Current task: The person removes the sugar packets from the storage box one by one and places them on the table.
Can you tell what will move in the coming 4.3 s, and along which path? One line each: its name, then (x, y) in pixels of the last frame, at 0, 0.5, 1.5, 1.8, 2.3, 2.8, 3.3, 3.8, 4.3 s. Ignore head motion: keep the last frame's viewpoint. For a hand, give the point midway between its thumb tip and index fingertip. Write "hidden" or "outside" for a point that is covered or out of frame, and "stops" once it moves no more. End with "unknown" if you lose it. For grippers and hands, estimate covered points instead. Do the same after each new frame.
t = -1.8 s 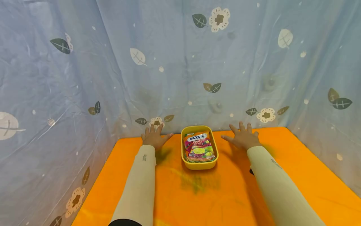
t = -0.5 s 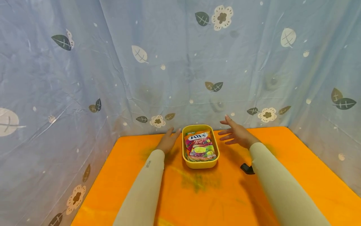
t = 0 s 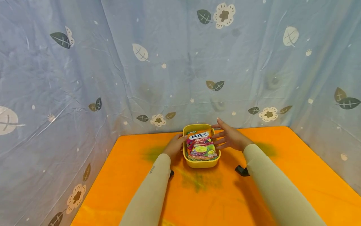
red and orange Fox's candy packet: (201, 146) (201, 146) (200, 144) (200, 143) (202, 142) (215, 133) (230, 131) (232, 138) (230, 140)
right hand: (216, 124) (207, 129) (200, 140) (201, 139) (203, 136) (217, 127) (232, 125) (233, 133) (231, 136)

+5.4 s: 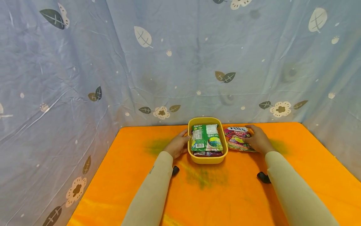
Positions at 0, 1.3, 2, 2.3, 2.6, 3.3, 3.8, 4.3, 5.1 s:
right hand: (246, 132) (250, 129) (241, 122) (235, 121) (229, 118) (221, 121) (209, 127) (207, 129) (205, 133)

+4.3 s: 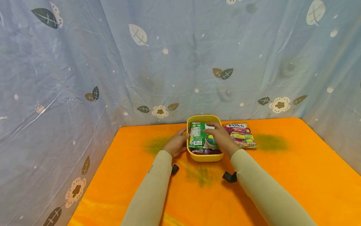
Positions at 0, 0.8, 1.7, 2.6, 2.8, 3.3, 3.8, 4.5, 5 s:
green candy packet: (204, 136) (204, 139) (203, 137) (203, 136) (202, 134) (203, 133) (212, 129) (231, 126) (248, 126)
right hand: (206, 126) (203, 131) (203, 132) (205, 129) (205, 129) (207, 127) (216, 123) (235, 120) (252, 120)

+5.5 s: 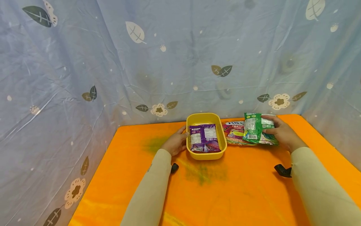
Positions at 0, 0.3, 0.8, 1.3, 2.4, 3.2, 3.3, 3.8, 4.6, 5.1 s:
green candy packet: (260, 129) (264, 131) (268, 134) stops
right hand: (264, 122) (268, 123) (271, 128) (272, 128) (279, 128) (282, 124) (283, 122) (282, 115) (253, 115) (231, 115)

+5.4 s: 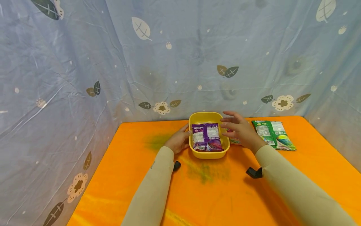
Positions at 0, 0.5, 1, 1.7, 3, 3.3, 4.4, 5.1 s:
purple candy packet: (207, 137) (206, 137) (206, 137) (205, 137) (204, 135) (204, 134) (204, 130) (203, 127)
right hand: (224, 117) (208, 127) (208, 127) (206, 129) (200, 132) (201, 132) (202, 128) (204, 126)

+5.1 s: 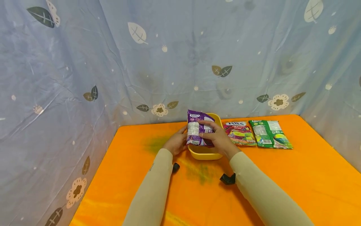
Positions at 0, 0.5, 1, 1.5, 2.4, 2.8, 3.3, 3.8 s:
purple candy packet: (201, 129) (205, 129) (220, 128) (240, 130) (249, 155) (247, 160) stops
right hand: (202, 127) (205, 127) (221, 125) (240, 128) (250, 151) (247, 155) (245, 157) (251, 159)

